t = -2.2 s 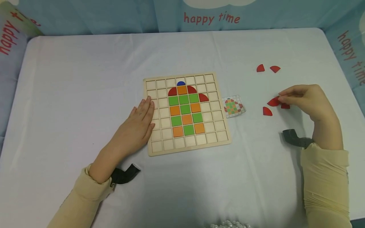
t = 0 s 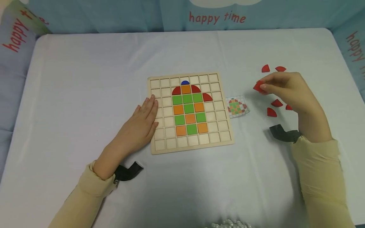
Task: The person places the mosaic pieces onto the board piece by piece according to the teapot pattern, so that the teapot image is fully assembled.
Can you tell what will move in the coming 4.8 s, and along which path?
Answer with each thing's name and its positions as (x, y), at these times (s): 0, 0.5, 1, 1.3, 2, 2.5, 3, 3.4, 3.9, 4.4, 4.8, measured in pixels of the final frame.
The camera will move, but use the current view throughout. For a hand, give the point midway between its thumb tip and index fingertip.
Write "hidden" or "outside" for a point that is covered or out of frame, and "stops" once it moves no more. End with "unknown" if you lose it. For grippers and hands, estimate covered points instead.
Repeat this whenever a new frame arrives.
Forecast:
red quarter-circle mosaic piece: (259, 87) (223, 100) (219, 107) stops
right hand: (259, 85) (221, 97) (217, 104) (217, 103) (217, 104) (237, 97) (265, 97) (277, 100) (276, 102) (273, 103) (272, 104)

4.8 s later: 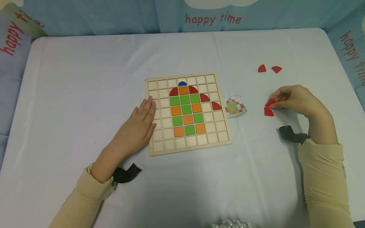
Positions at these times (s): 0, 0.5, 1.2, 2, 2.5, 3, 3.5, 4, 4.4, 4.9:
red quarter-circle mosaic piece: (270, 102) (270, 101) (263, 95) (236, 105) (223, 114) (220, 116) stops
right hand: (269, 103) (270, 102) (264, 96) (236, 106) (222, 116) (219, 115) (218, 115) (218, 113) (221, 110) (234, 104)

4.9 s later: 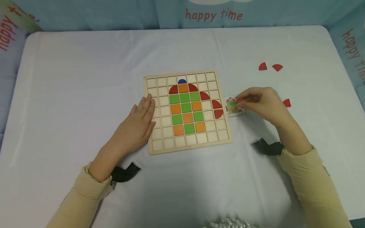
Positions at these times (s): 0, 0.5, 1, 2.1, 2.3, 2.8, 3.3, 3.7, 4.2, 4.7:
red quarter-circle mosaic piece: (287, 103) (287, 103) (287, 103) (282, 102) (281, 102) (280, 103) (274, 101) (264, 103) (245, 111) (215, 122)
right hand: (235, 102) (276, 99) (288, 100) (282, 102) (281, 103) (278, 104) (272, 102) (263, 104) (242, 114) (216, 123)

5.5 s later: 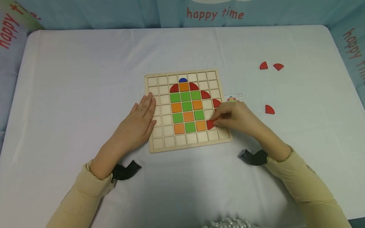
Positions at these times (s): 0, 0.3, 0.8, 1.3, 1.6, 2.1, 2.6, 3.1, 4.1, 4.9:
red quarter-circle mosaic piece: (278, 67) (278, 67) (278, 67) (278, 67) (278, 67) (279, 66) (280, 66) (280, 66) (182, 87) (153, 114)
right hand: (210, 123) (214, 117) (229, 102) (231, 102) (232, 102) (267, 71) (280, 63) (276, 66) (180, 85) (149, 111)

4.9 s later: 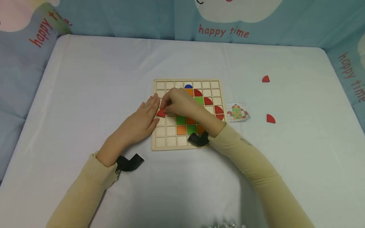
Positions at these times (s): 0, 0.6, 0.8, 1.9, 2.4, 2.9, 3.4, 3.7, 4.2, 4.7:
right hand: (158, 111) (158, 108) (157, 110) (160, 109) (194, 103) (230, 105) (258, 111) (269, 115) (268, 118) (267, 120)

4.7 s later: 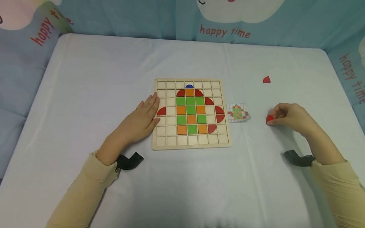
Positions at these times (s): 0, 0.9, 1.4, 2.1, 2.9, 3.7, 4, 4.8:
red quarter-circle mosaic piece: (269, 118) (247, 104) (215, 104) (177, 109) (170, 111) stops
right hand: (267, 120) (247, 104) (214, 104) (174, 109) (167, 110) (183, 98) (209, 83) (253, 76)

